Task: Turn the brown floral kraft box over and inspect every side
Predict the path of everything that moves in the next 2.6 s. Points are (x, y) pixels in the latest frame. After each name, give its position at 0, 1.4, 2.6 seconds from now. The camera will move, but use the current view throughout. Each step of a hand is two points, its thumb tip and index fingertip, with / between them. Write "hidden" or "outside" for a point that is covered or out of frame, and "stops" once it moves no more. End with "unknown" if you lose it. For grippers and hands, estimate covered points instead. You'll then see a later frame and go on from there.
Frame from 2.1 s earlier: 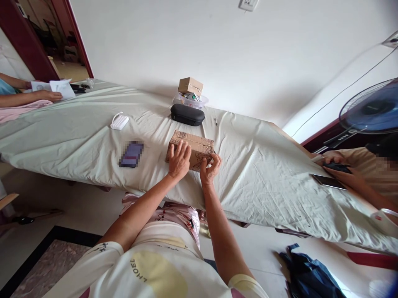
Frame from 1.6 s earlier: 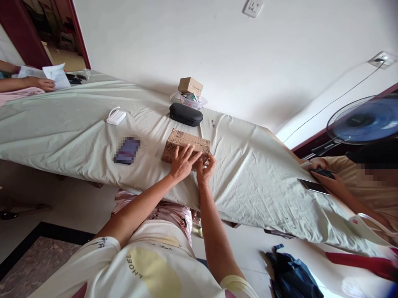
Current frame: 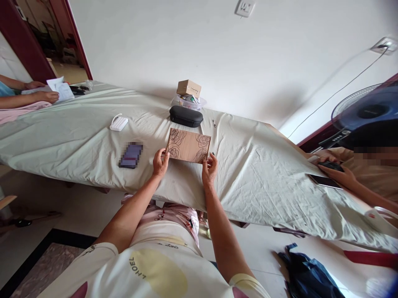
left hand: (167, 152)/(166, 150) (179, 162)/(186, 151) (170, 154)/(162, 145)
right hand: (205, 160)/(209, 154) (197, 161)/(200, 150) (203, 161)/(212, 153)

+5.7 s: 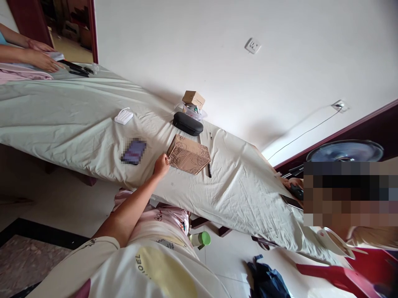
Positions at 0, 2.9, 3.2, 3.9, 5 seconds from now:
left hand: (165, 160)/(168, 161) (164, 160)/(166, 160) (164, 160)/(166, 160) (179, 157)/(184, 147) (171, 154)/(167, 145)

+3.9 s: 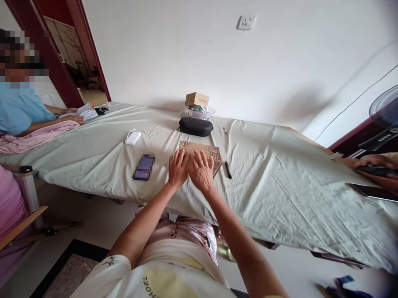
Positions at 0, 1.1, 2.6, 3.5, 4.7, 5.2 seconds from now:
left hand: (186, 166)/(189, 154) (177, 165)/(172, 157) (179, 166)/(179, 157) (184, 170)/(185, 161) (178, 167)/(175, 158) (178, 172)/(177, 168)
right hand: (190, 167)/(189, 155) (215, 171)/(218, 164) (206, 175)/(207, 166) (220, 171)/(222, 165) (215, 173)/(221, 163) (209, 178)/(214, 165)

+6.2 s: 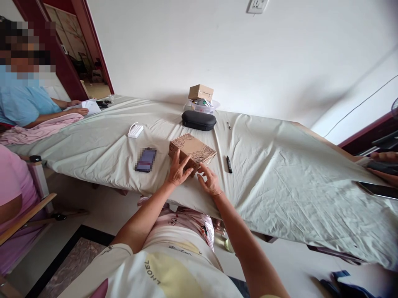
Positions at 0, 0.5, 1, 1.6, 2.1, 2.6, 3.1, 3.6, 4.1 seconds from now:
brown floral kraft box: (193, 151) (199, 154) (195, 154) (201, 156) (199, 154) (200, 152) (200, 151) (197, 153) (193, 155)
left hand: (192, 167)/(189, 155) (189, 166)/(190, 157) (178, 161)/(179, 151) (190, 167)/(193, 160) (183, 164)/(177, 152) (182, 160)/(177, 155) (181, 161)/(176, 152) (182, 163)/(175, 151) (193, 170)/(183, 152)
right hand: (199, 174)/(198, 163) (217, 164)/(220, 160) (196, 175)/(192, 172) (203, 169)/(203, 158) (212, 171)/(216, 162) (216, 166)/(221, 160) (214, 167)/(216, 162) (207, 170)/(210, 164) (212, 167)/(219, 159)

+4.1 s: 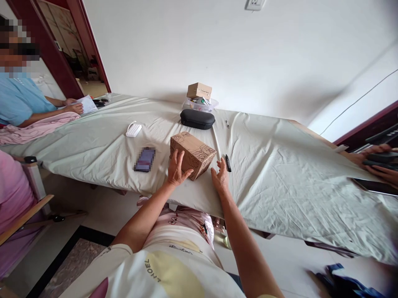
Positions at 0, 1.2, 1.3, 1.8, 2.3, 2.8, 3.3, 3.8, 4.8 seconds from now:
brown floral kraft box: (193, 154) (197, 150) (198, 150) (197, 152) (197, 152) (197, 152) (201, 155) stops
left hand: (192, 169)/(182, 151) (191, 167)/(191, 155) (192, 169)/(189, 154) (188, 164)/(181, 156) (193, 169)/(193, 157) (196, 172)/(193, 157) (189, 166)/(190, 158) (187, 166)/(181, 155) (179, 163)/(178, 157)
right hand: (211, 166)/(218, 158) (205, 166)/(206, 156) (207, 166)/(209, 155) (207, 166)/(207, 164) (202, 169)/(207, 157) (199, 174)/(199, 163) (210, 166)/(209, 158) (212, 168)/(219, 160) (210, 170)/(215, 161)

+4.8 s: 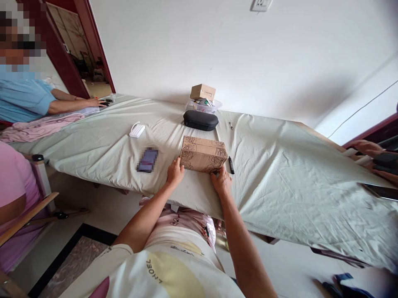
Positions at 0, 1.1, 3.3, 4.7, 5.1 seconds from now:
left hand: (182, 164)/(180, 158) (197, 174)/(195, 159) (194, 170)/(192, 166) (190, 167)/(186, 164) (190, 167)/(187, 156)
right hand: (212, 172)/(217, 164) (201, 175)/(200, 164) (214, 168)/(213, 160) (208, 169)/(212, 161) (217, 168)/(217, 164)

